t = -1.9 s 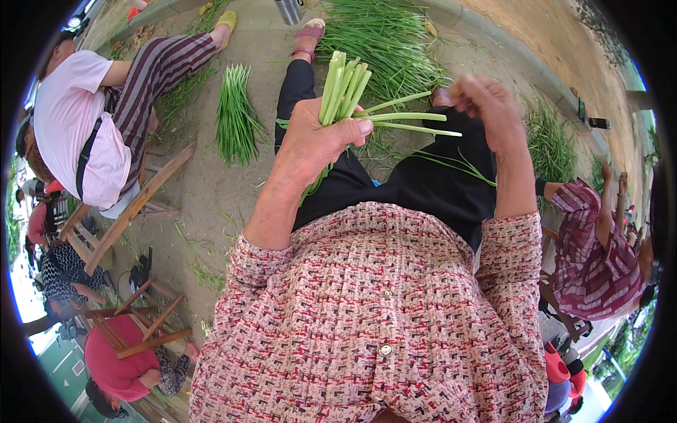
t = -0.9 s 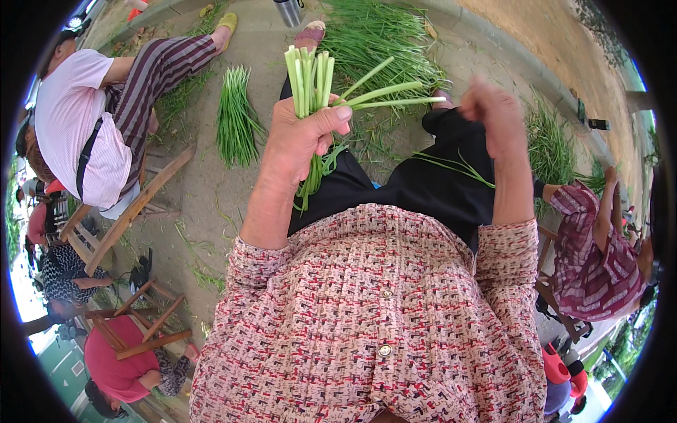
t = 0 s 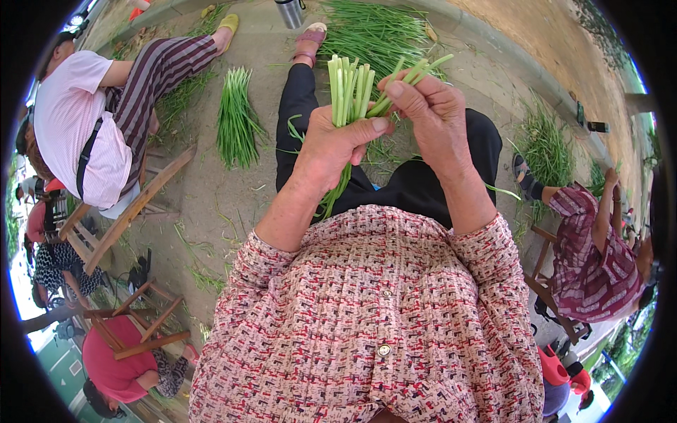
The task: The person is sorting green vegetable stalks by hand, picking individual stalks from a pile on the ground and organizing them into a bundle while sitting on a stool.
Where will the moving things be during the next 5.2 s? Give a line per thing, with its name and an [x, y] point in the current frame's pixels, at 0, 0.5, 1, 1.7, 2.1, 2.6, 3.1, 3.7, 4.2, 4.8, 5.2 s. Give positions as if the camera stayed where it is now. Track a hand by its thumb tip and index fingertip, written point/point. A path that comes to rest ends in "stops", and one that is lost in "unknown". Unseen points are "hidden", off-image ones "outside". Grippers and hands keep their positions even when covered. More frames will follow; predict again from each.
bundle of green chive stalks: [347, 111] [344, 114] [346, 114] [345, 116] [343, 120] [342, 119] [348, 114] [330, 104] [326, 106] [335, 113] [272, 106]
left hand: [384, 123]/[384, 104] [382, 115]/[379, 108] [384, 118]/[378, 115] [386, 120]/[377, 115] [385, 126]/[370, 120] [385, 127]/[373, 116] [386, 119]/[379, 109] [355, 85]/[348, 85] [357, 88]/[351, 87] [354, 88]/[352, 91] [195, 67]/[216, 73]
right hand: [394, 85]/[385, 85] [387, 95]/[377, 101] [382, 96]/[378, 98] [381, 103]/[378, 107] [381, 109]/[378, 119] [382, 112]/[381, 120] [379, 106]/[377, 102] [364, 115]/[359, 108] [377, 107]/[378, 112] [348, 122]/[352, 117] [359, 149]/[369, 155]

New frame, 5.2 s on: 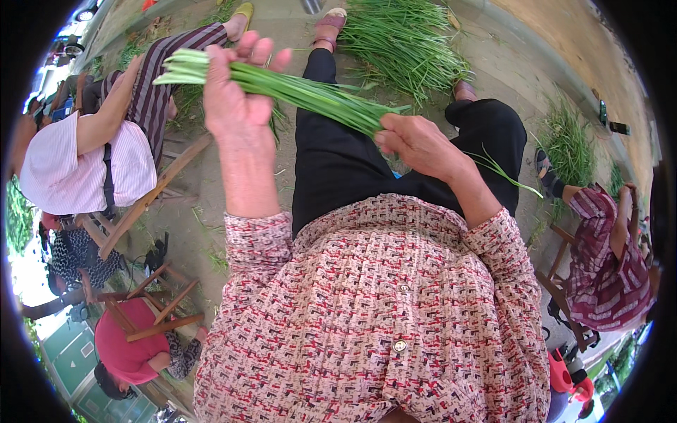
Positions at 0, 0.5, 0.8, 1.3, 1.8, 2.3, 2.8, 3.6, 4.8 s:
bundle of green chive stalks: [291, 90] [264, 95] [260, 100] [251, 99] [265, 99] [280, 102] [424, 92] [425, 103] [401, 94]
single green chive stalk: [508, 178] [508, 178] [508, 178] [508, 178] [508, 178] [496, 156] [463, 128] hidden [456, 96]
left hand: [211, 51]/[232, 57] [137, 95]/[155, 93] [130, 104]/[148, 104] [113, 115]/[131, 111] [122, 104]/[137, 102] [152, 67]/[167, 70] [457, 102]/[457, 92] [449, 119]/[444, 112] [432, 104]/[426, 100]
right hand: [382, 136]/[392, 142] [417, 148]/[422, 156] [421, 134]/[425, 145] [432, 125]/[437, 146] [435, 167]/[430, 147] [539, 181]/[533, 186] [497, 139]/[497, 149] [465, 120]/[462, 105] [484, 75]/[471, 84]

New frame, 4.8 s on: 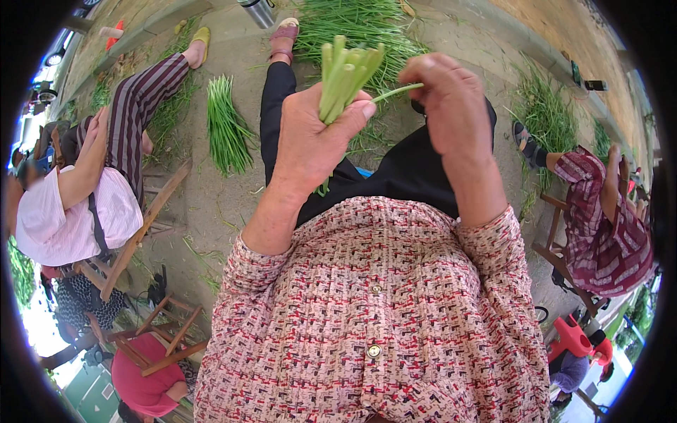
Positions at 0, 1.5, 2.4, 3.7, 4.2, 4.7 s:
bundle of green chive stalks: [336, 104] [308, 107] [341, 107] [251, 106] [231, 136] [221, 187]
single green chive stalk: [394, 92] [367, 76] hidden hidden hidden hidden
left hand: [368, 107]/[363, 103] [346, 96]/[347, 95] [376, 106]/[371, 95] [170, 61]/[195, 68] [93, 138]/[112, 134] [73, 219]/[95, 209]
right hand: [421, 63]/[409, 76] [413, 96]/[414, 95] [365, 84]/[365, 77] [407, 49]/[396, 36] [430, 91]/[420, 86] [394, 109]/[387, 100]

